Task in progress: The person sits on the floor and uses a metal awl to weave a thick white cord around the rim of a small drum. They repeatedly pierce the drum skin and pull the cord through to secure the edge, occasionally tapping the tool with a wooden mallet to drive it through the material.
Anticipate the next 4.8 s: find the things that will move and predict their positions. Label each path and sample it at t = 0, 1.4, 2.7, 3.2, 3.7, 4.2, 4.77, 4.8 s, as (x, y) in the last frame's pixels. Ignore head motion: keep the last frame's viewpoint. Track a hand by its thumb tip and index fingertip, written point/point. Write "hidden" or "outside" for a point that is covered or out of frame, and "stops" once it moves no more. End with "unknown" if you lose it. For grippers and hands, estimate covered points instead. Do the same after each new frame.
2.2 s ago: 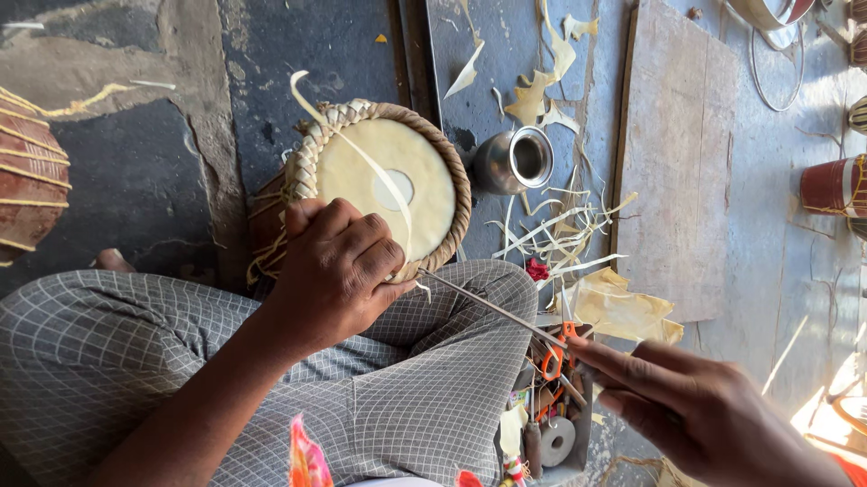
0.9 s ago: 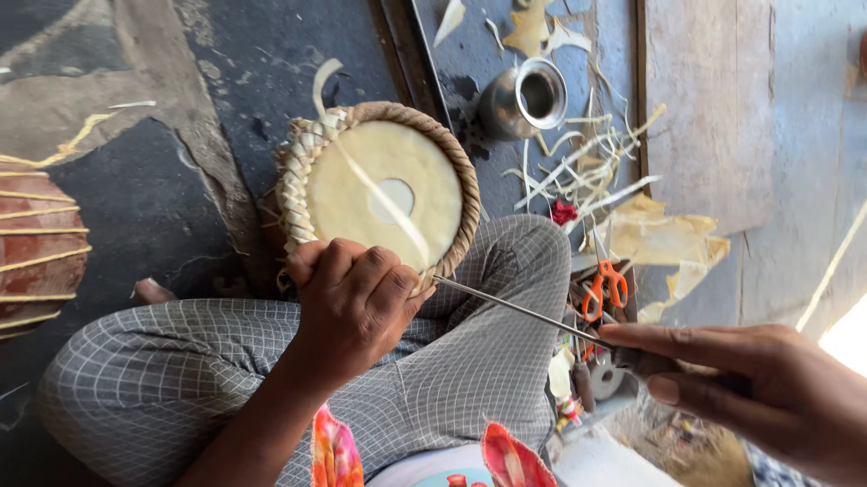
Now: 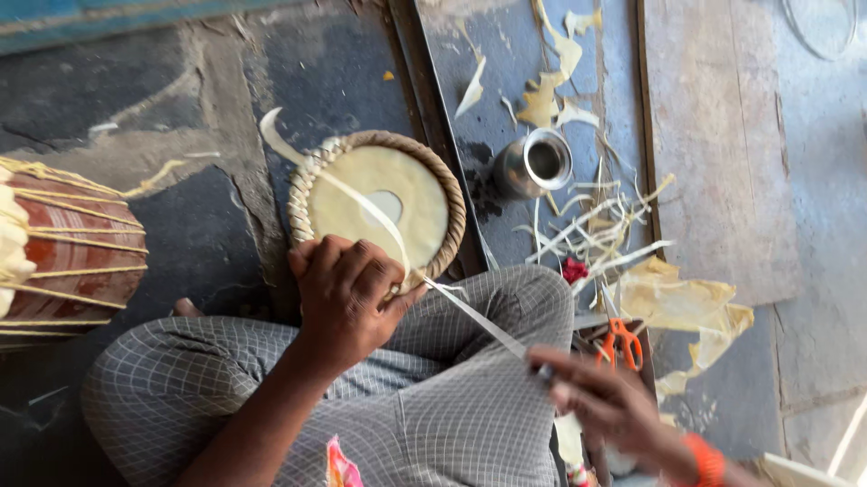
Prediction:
small drum with cream skin and braided rim: (377, 216) (355, 254) (393, 237) (353, 211) (360, 217) stops
metal awl with wooden handle: (515, 348) (395, 289) (433, 347) stops
long white hide cord: (355, 196) (347, 163) (404, 317) (387, 319) (412, 341) (430, 357) (447, 354) (442, 350)
left hand: (425, 295)/(399, 282) (368, 235)/(348, 227) (361, 274)/(370, 263) (331, 248)/(335, 240) (333, 253)/(332, 244) (412, 357)/(408, 330) (440, 352)/(435, 339) (435, 342)/(430, 327)
right hand: (559, 388)/(539, 351) (386, 299)/(382, 283) (407, 350)/(396, 338) (479, 331)/(450, 322) (464, 419)/(459, 404) (454, 401)/(452, 394) (459, 362)/(468, 316) (460, 355)/(469, 311)

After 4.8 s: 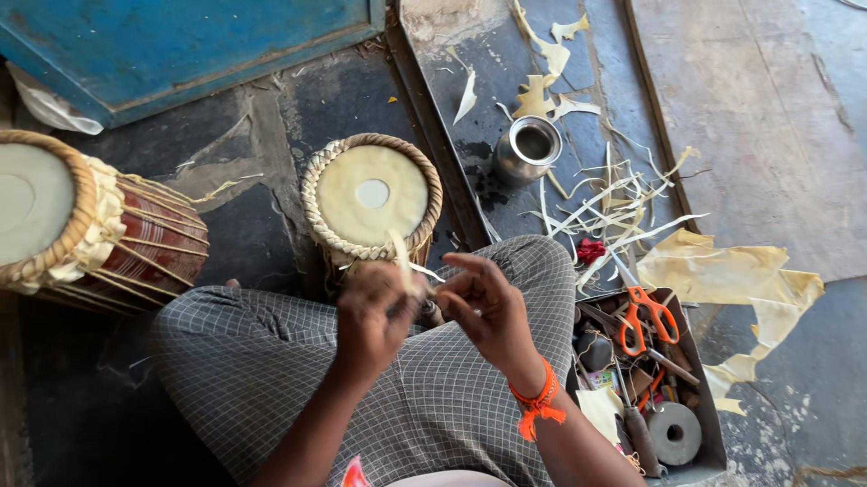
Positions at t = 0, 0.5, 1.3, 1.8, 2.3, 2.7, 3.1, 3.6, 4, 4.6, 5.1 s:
small drum with cream skin and braided rim: (371, 206) (376, 206) (380, 204) (379, 205) (358, 186) (358, 164) (384, 205) stops
metal awl with wooden handle: (431, 308) (431, 308) (431, 308) (431, 308) (411, 252) (423, 407) (466, 447) stops
long white hide cord: (405, 271) (374, 235) (372, 229) (377, 240) (339, 109) (300, 56) (418, 244) (429, 283) (417, 267) (419, 267) (410, 314)
left hand: (418, 285)/(415, 274) (383, 244)/(384, 235) (386, 242)/(384, 227) (405, 251)/(398, 239) (373, 151)/(357, 142) (329, 106)/(320, 99) (412, 262)/(415, 248) (403, 251)/(399, 244) (409, 263)/(411, 240) (411, 259)/(411, 229) (386, 262)/(387, 217)
right hand: (444, 299)/(448, 260) (449, 301)/(446, 276) (425, 298)/(419, 275) (415, 253)/(424, 248) (401, 245)/(392, 253) (439, 434)/(439, 417) (421, 271)/(431, 261) (444, 307)/(448, 303) (415, 273)/(425, 263) (420, 276)/(420, 274) (497, 454)/(484, 427)

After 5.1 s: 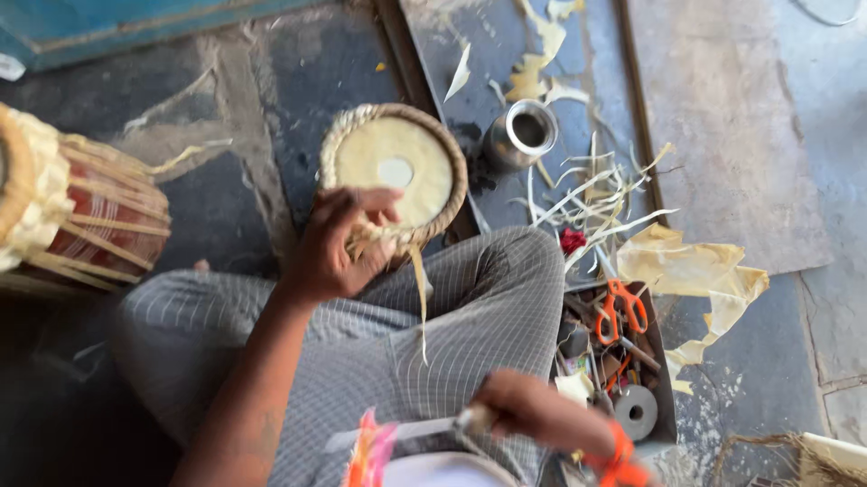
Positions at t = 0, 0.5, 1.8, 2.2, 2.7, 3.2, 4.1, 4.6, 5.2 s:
small drum with cream skin and braided rim: (392, 181) (365, 196) (377, 178) (377, 178) (378, 170) (373, 180) (396, 183) stops
metal awl with wooden handle: (457, 423) (622, 257) (558, 160) (621, 122) (541, 153) (446, 126) (409, 136) stops
long white hide cord: (423, 298) (423, 298) (423, 298) (423, 298) (423, 298) (423, 298) (423, 298) (418, 275) (416, 300)
flat cream hide strip: (358, 245) hidden (342, 260) (342, 260) hidden hidden hidden (397, 324) (395, 287)
left hand: (392, 246)/(398, 199) (375, 215)/(379, 188) (262, 236)/(292, 146) (269, 222)/(275, 170) (377, 212)/(384, 183) (371, 209)/(375, 181) (379, 254)/(376, 259) (398, 271)/(391, 276) (392, 271)/(401, 276)
right hand: (487, 436)/(474, 410) (526, 251)/(511, 272) (558, 163)/(571, 153) (660, 132)/(674, 120) (644, 85)/(618, 102) (538, 37)/(506, 52) (463, 246)/(458, 238) (395, 318)/(391, 316) (419, 299)/(414, 292)

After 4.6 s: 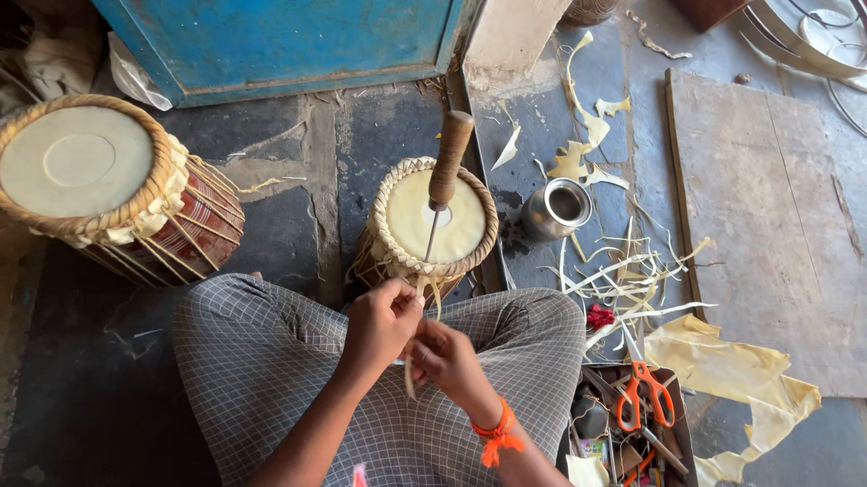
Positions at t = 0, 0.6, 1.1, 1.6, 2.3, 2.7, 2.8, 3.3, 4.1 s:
metal awl with wooden handle: (443, 183) (443, 183) (443, 183) (443, 183) (443, 183) (443, 183) (443, 183) (613, 70) (442, 429)
long white hide cord: (438, 306) (433, 326) (444, 316) stops
flat cream hide strip: (412, 345) (415, 308) (413, 313) (411, 304) (410, 304) (422, 289) stops
left hand: (421, 298)/(414, 303) (415, 295)/(423, 303) (427, 332)/(428, 318) (406, 295)/(406, 290) (408, 302)/(413, 298) (409, 287)/(412, 259) (412, 284)/(430, 258) (427, 274)/(434, 267) (426, 280)/(429, 254)
right hand: (412, 342)/(409, 341) (436, 328)/(433, 321) (433, 324)/(445, 311) (440, 306)/(447, 293) (434, 303)/(440, 294) (472, 239)/(488, 227) (462, 201)/(495, 166) (639, 33)/(643, 7) (482, 241)/(487, 247)

